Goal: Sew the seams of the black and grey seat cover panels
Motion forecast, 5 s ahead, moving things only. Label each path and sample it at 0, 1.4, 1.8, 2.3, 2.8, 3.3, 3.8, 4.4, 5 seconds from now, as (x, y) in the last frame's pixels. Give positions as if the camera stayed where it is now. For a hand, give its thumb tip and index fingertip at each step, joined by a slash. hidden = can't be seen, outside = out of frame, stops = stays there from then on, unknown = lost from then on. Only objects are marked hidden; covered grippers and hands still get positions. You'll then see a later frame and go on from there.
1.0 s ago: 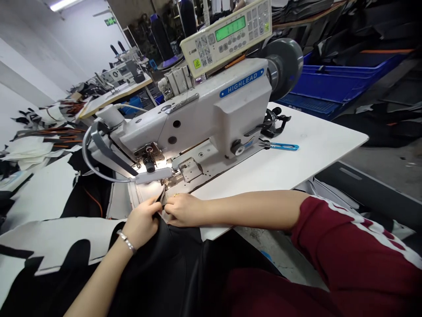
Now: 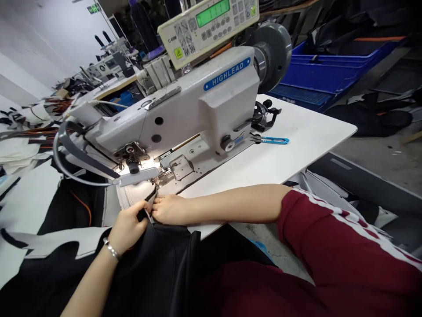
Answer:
black and grey seat cover: (122, 260) (124, 248) (124, 242) (125, 242) (118, 257) (116, 256) (120, 241) (114, 259) (108, 244)
left hand: (145, 218)/(150, 213) (148, 208)/(158, 195) (151, 200)/(157, 192) (152, 192)/(155, 194) (120, 220)/(133, 217) (148, 222)/(161, 212) (147, 206)/(159, 196) (133, 203)/(139, 204) (156, 207)/(161, 201)
right hand: (155, 215)/(155, 214) (159, 210)/(162, 213) (161, 210)/(164, 214) (160, 200)/(163, 204) (161, 218)/(162, 216) (166, 217)/(167, 222) (161, 206)/(162, 209) (164, 201)/(163, 201) (165, 201)/(164, 200)

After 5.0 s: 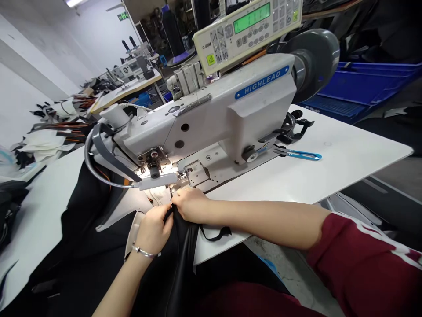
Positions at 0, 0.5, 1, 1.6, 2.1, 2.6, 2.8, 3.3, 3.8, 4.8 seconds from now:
black and grey seat cover: (122, 247) (118, 224) (110, 237) (112, 229) (109, 217) (106, 230) (105, 234) (102, 224) (97, 215) (107, 195)
left hand: (170, 213)/(174, 206) (167, 204)/(172, 198) (166, 200)/(168, 198) (170, 201)/(173, 195) (167, 196)/(171, 192) (165, 190)/(165, 188) unknown
right hand: (179, 208)/(177, 205) (177, 201)/(179, 202) (179, 202)/(179, 203) (178, 199)/(178, 201) (174, 196)/(174, 197) (175, 200)/(175, 199) (177, 200)/(176, 200) (172, 206)/(172, 200) (170, 207)/(169, 201) (156, 224)/(159, 213)

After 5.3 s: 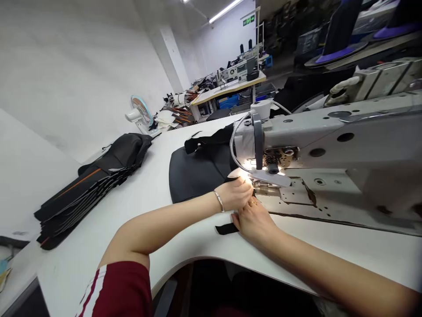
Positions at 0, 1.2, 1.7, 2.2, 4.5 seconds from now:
black and grey seat cover: (208, 167) (209, 177) (202, 176) (200, 171) (195, 183)
left hand: (249, 195)/(250, 189) (242, 197)/(252, 194) (242, 195)/(252, 193) (239, 191)/(247, 193) (172, 224)/(177, 224)
right hand: (234, 211)/(237, 204) (254, 218)/(257, 223) (262, 200)/(256, 193) (255, 199)/(254, 194) (213, 220)/(207, 198)

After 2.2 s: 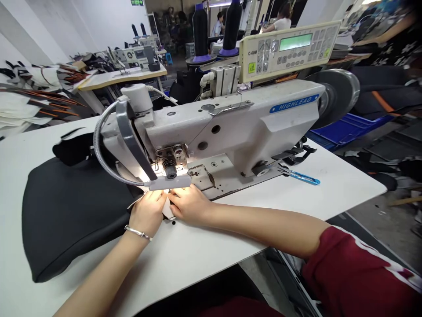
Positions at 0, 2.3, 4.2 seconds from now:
black and grey seat cover: (82, 203) (67, 233) outside
left hand: (154, 203)/(164, 200) outside (39, 258)/(41, 243)
right hand: (171, 206)/(170, 199) (123, 265)/(106, 240) (119, 257)/(122, 251)

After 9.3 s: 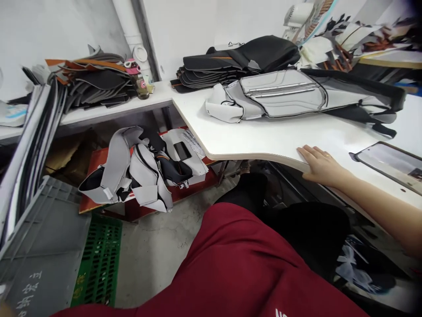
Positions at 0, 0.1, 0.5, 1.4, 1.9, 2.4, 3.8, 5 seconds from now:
black and grey seat cover: (297, 95) (297, 95) (297, 95) (297, 95) (297, 95) (300, 81) (301, 91) (313, 92)
long white strip with black edge: hidden hidden (90, 30) (336, 111) outside outside (312, 136) hidden

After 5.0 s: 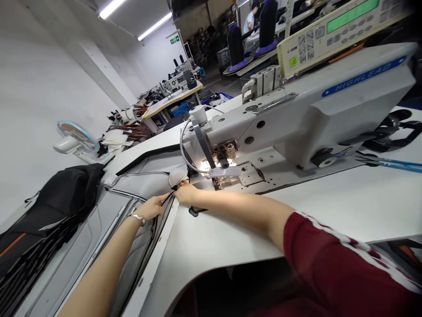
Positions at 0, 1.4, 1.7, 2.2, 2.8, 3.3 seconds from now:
black and grey seat cover: (122, 220) (151, 214) (159, 216) (168, 215) (169, 220) (176, 215)
long white strip with black edge: hidden (208, 258) (220, 264) (229, 272) (236, 306) (236, 283)
left hand: (161, 211)/(169, 194) (192, 190)/(195, 182) (199, 193)/(204, 185) (211, 189)/(214, 182) (215, 192)/(217, 187) (214, 198)/(216, 192)

